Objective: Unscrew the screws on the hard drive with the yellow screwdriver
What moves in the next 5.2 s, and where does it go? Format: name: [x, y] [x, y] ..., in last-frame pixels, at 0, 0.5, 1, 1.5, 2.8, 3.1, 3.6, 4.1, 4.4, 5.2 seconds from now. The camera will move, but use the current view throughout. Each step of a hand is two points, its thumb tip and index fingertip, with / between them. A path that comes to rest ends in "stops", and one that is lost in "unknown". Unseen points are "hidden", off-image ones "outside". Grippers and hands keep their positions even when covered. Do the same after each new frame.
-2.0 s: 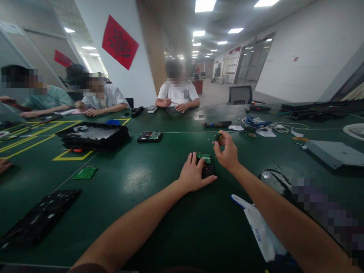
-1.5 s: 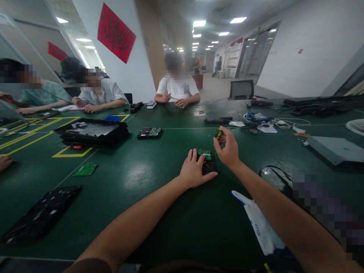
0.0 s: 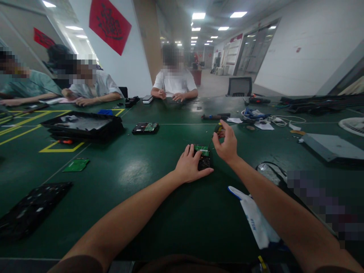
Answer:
yellow and black screwdriver: [217, 130] [218, 129] [213, 132] [219, 134] [218, 138] stops
left hand: [213, 171]/[202, 152] [213, 170]/[202, 152] [213, 171]/[202, 152] [210, 166]/[202, 151] [203, 169]/[203, 154] stops
right hand: [215, 134]/[220, 120] [215, 133]/[220, 121] [216, 128]/[213, 122] [217, 129]/[215, 130] [216, 138]/[213, 137] [214, 137]/[216, 138] [217, 139]/[212, 137] stops

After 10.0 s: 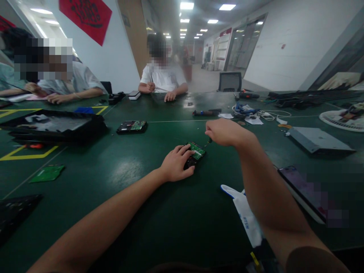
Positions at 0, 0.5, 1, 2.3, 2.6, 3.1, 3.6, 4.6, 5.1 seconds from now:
right hand: [208, 132]/[210, 133] [207, 134]/[206, 132] [203, 136]/[206, 133] [206, 137]/[203, 136] [207, 138]/[202, 135] [207, 137]/[206, 139] [204, 133]/[209, 135] [206, 137]/[202, 137] [203, 132]/[208, 133]

